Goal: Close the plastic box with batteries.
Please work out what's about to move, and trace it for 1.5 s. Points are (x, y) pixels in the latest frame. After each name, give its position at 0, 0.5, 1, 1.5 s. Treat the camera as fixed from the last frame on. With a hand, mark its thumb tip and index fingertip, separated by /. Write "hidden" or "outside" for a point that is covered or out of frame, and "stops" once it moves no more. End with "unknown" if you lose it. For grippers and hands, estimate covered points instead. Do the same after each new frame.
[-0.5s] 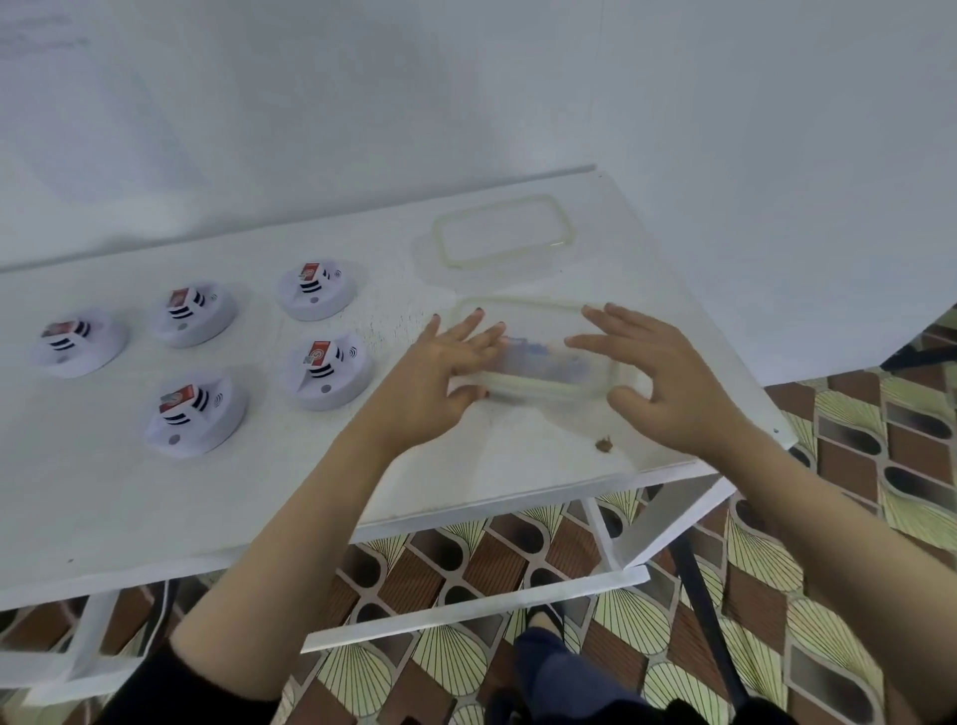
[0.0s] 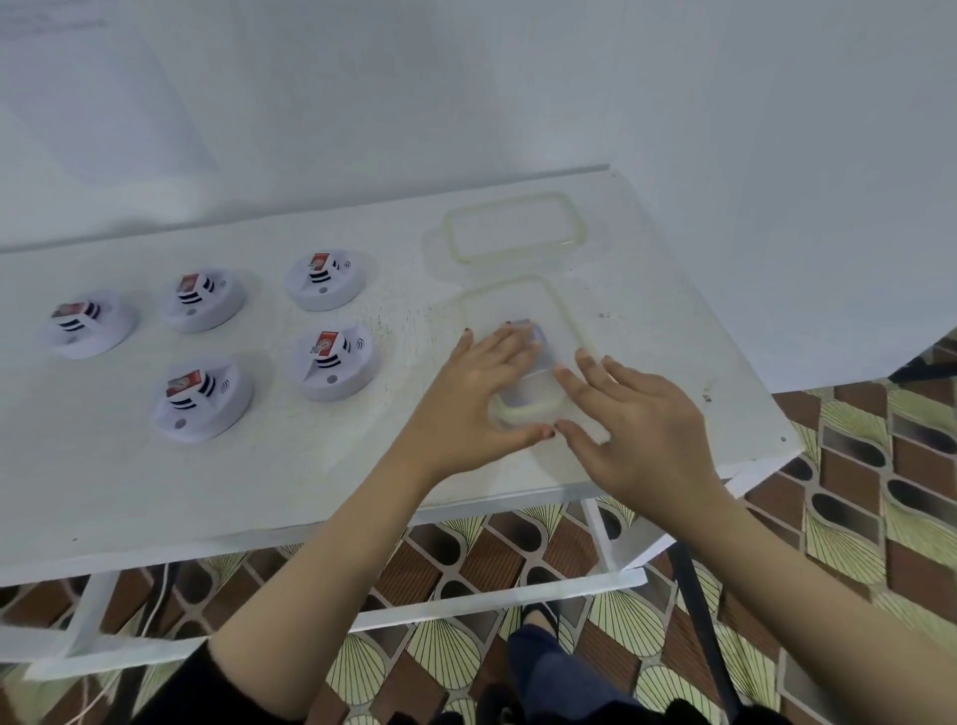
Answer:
clear plastic box with batteries: (526, 350) (530, 349) (529, 345) (540, 325)
left hand: (558, 426)/(541, 332) (505, 343)/(498, 306) (496, 370)/(473, 325) (528, 370)/(503, 348)
right hand: (563, 415)/(562, 373) (601, 397)/(570, 360) (607, 381)/(600, 338) (596, 314)/(578, 277)

